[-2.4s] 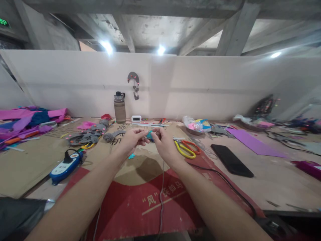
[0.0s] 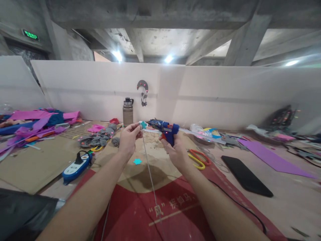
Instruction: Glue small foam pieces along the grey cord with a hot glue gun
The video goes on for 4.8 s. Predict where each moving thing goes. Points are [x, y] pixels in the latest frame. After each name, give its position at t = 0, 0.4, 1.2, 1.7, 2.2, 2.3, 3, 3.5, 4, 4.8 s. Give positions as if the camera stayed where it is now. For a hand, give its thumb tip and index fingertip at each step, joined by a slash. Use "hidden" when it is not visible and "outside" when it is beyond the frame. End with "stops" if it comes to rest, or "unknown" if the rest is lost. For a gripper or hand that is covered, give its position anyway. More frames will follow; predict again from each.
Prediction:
blue hot glue gun: hidden [163, 131] [161, 132] [162, 133] [162, 133] [162, 133] [162, 133] [173, 130] hidden hidden
grey cord: [149, 171] [151, 172] [150, 173] [151, 173] [152, 174] [151, 174] [151, 174] [150, 175] [153, 174] [171, 185]
teal foam flower: [143, 125] [144, 126] [144, 128] [144, 128] [145, 127] [145, 127] [144, 126] [144, 127] [153, 133] [160, 139]
teal foam flower: [137, 161] [137, 161] [137, 161] [137, 161] [137, 161] [137, 161] [137, 161] [137, 161] [137, 161] [158, 137]
left hand: [143, 126]/[141, 124] [144, 126]/[143, 125] [145, 128]/[144, 127] [145, 128]/[144, 127] [145, 127]/[144, 126] [145, 127]/[144, 126] [144, 126]/[143, 125] [144, 128]/[142, 127] [150, 135]/[152, 133] [160, 137]/[159, 137]

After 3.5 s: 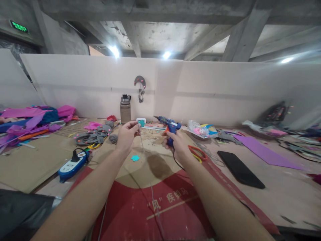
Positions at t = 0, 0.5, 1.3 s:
grey cord: [148, 171] [151, 170] [168, 180]
teal foam flower: [141, 123] [150, 129] [158, 135]
teal foam flower: [135, 158] [135, 158] [156, 134]
left hand: [141, 124]/[140, 123] [148, 131]/[149, 129] [157, 133]/[157, 133]

